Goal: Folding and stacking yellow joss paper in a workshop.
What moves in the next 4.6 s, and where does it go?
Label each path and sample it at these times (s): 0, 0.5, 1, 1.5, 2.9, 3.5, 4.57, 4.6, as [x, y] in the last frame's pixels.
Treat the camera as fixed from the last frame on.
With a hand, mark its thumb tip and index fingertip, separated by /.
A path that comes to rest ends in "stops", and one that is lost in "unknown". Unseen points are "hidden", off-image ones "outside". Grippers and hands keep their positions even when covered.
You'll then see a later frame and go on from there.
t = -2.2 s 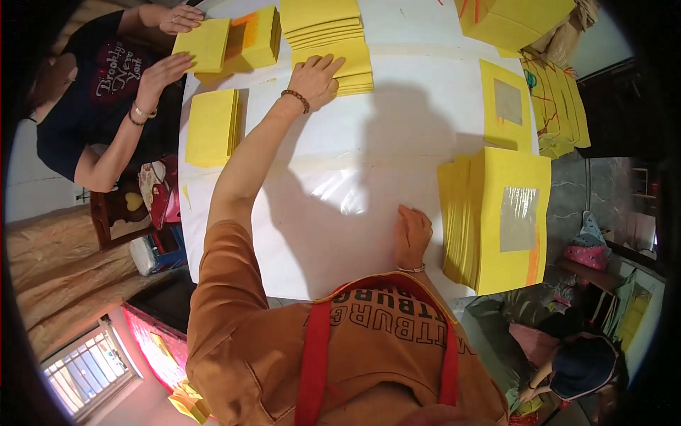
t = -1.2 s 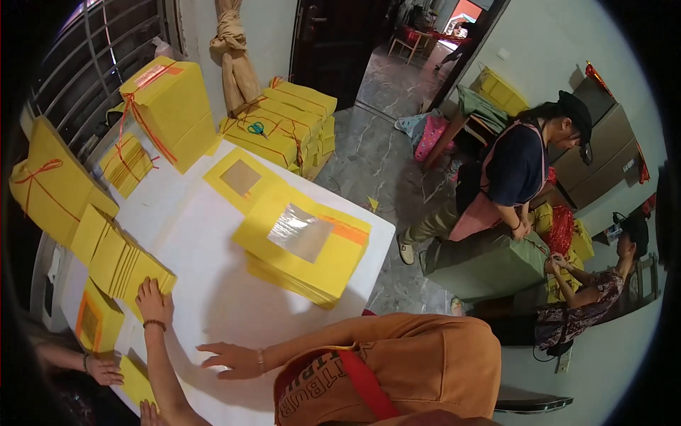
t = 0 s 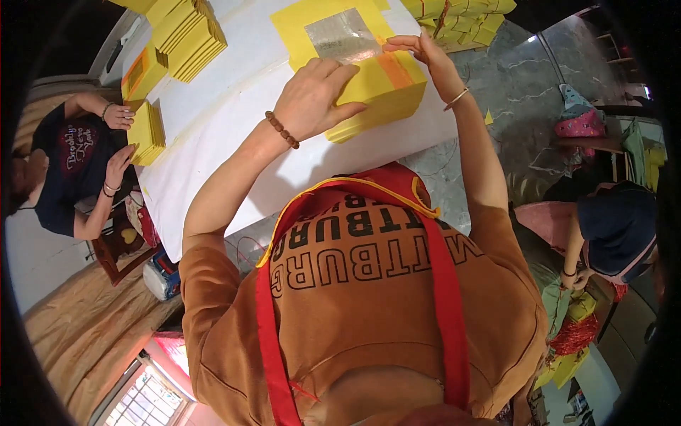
left hand: [359, 105]/[355, 71] [348, 80]/[345, 79] [338, 65]/[339, 74] [335, 64]/[336, 73] [324, 64]/[330, 72] [359, 90]/[366, 59] [348, 78]/[348, 79] [348, 79]/[348, 79]
right hand: [421, 30]/[387, 42] [415, 34]/[386, 42] [397, 72]/[389, 44] [407, 78]/[391, 44] [399, 59]/[389, 31] [397, 51]/[386, 35] [407, 47]/[391, 35] [406, 50]/[391, 36]

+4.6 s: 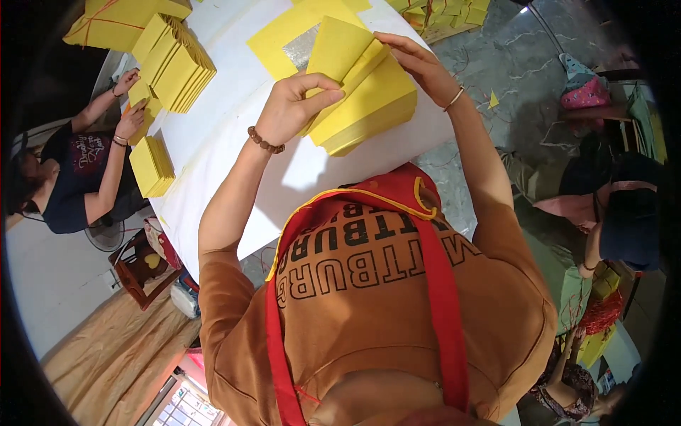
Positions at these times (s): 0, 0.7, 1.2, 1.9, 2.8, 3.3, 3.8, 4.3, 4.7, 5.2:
bunch of yellow joss paper with silver foil: [321, 55] [317, 51] [317, 51] [314, 53] [185, 201] [240, 190] [232, 172] [233, 167] [230, 168] [233, 162]
left hand: [338, 95]/[339, 95] [352, 112]/[344, 91] [337, 95]/[334, 94] [341, 104]/[344, 68] [231, 184]/[213, 169] [267, 204]/[265, 193] [251, 181]/[255, 184] [250, 178]/[243, 176] [246, 177]/[233, 172] [286, 165]/[269, 144]
right hand: [394, 53]/[376, 40] [396, 61]/[375, 42] [403, 57]/[378, 39] [371, 61]/[358, 44] [274, 160]/[266, 158] [301, 177]/[296, 171] [286, 157]/[292, 147] [286, 155]/[287, 143] stops

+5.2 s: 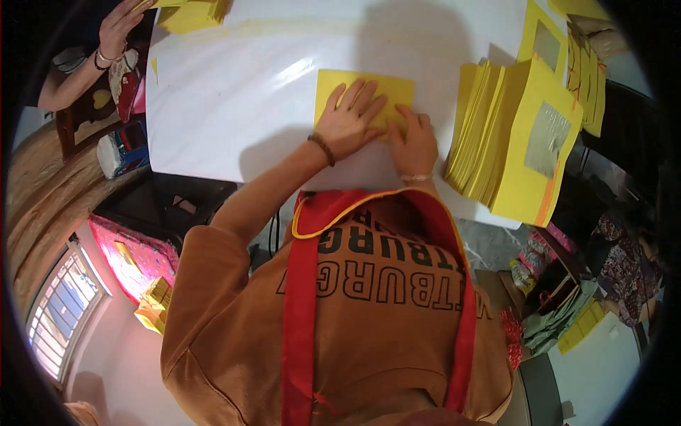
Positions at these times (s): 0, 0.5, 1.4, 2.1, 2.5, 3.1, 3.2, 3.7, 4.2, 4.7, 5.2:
bunch of yellow joss paper with silver foil: [365, 100] [365, 101] [363, 112] outside outside stops
bunch of yellow joss paper with silver foil: [546, 141] [546, 141] [546, 141] [546, 141] [546, 141] [546, 141] [546, 141] [546, 141] [529, 125] [526, 120] [526, 120]
left hand: [378, 130]/[385, 97] [352, 121]/[352, 91] [356, 134]/[366, 107] outside outside outside outside outside [506, 206]/[525, 190] [521, 178]/[512, 173] [521, 177]/[511, 174]
right hand: [391, 125]/[401, 109] [350, 125]/[365, 95] [403, 96]/[403, 78] [404, 115]/[406, 99] [402, 116]/[403, 102] [402, 113]/[404, 101] [401, 113]/[402, 101] [390, 186]/[383, 161] [569, 188]/[551, 165] [560, 184]/[542, 160] [529, 190]/[542, 159]

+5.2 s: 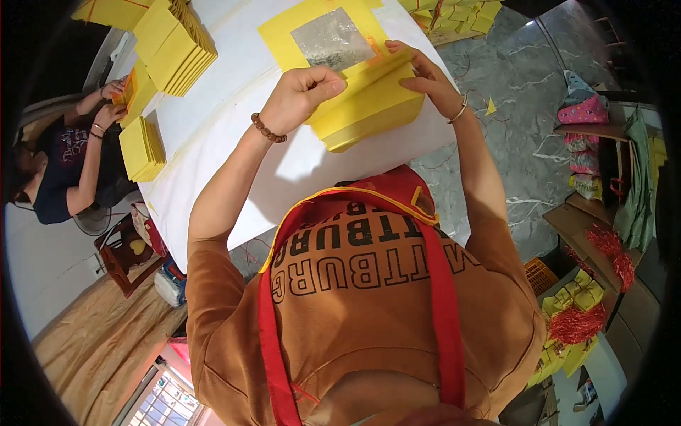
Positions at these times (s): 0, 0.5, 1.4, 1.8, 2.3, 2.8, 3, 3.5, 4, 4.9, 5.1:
left hand: [341, 85]/[343, 93] [348, 100]/[366, 83] [356, 111]/[359, 86] [345, 85]/[345, 85] [345, 93]/[349, 91] [368, 122]/[374, 89] [366, 115]/[369, 83] [342, 79]/[346, 85] [344, 89]/[342, 84] [366, 103]/[361, 87] [361, 96]/[359, 86]
right hand: [402, 82]/[389, 49] [403, 74]/[389, 49] [409, 55]/[389, 47] [408, 66]/[390, 46] [406, 70]/[391, 47] [406, 62]/[390, 44] [411, 51]/[390, 42] [415, 48]/[391, 41] [406, 58]/[390, 42] [400, 65]/[387, 42] unknown

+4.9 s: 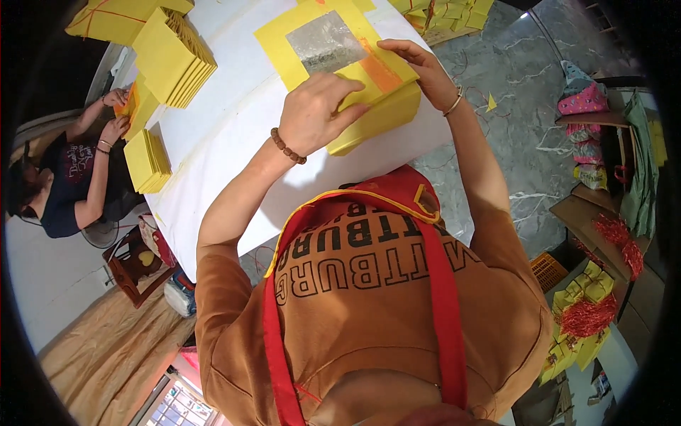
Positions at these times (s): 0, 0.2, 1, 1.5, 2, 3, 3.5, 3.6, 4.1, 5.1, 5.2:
left hand: [363, 105]/[357, 91] [358, 99]/[356, 90] [338, 82]/[342, 85] [339, 93]/[345, 96] [337, 94]/[342, 98] [350, 77]/[336, 63] [330, 52]/[324, 45] [322, 52]/[322, 48] [319, 50]/[334, 54] stops

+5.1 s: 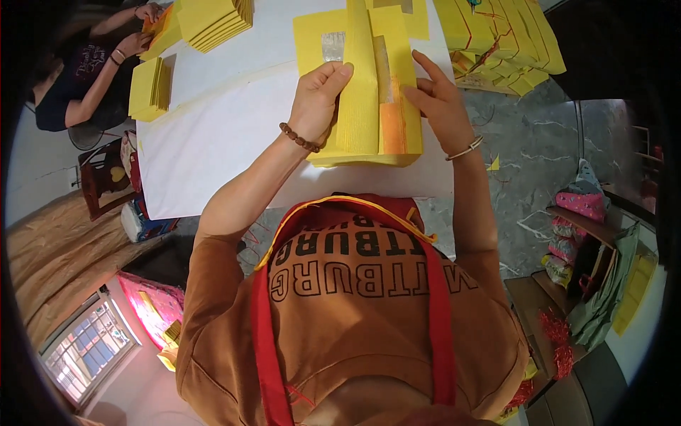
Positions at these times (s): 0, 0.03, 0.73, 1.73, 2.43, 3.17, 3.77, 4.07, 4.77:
bunch of yellow joss paper with silver foil: [360, 78] [360, 78] [388, 80] [208, 141] [262, 165] [264, 163] [238, 157] [224, 151] [229, 138]
left hand: [349, 68]/[360, 76] [348, 67]/[360, 76] [349, 64]/[346, 47] [180, 145]/[157, 131] [245, 185]/[248, 174] [251, 195]/[252, 180] [226, 131]/[229, 97] [204, 129]/[215, 113] [212, 152]/[210, 141]
right hand: [409, 83]/[410, 57] [409, 85]/[411, 57] [394, 78]/[368, 42] [235, 137]/[235, 138] [295, 175]/[288, 172] [291, 184]/[282, 174] [252, 169]/[245, 166] [241, 163]/[228, 154] [253, 150]/[249, 125]

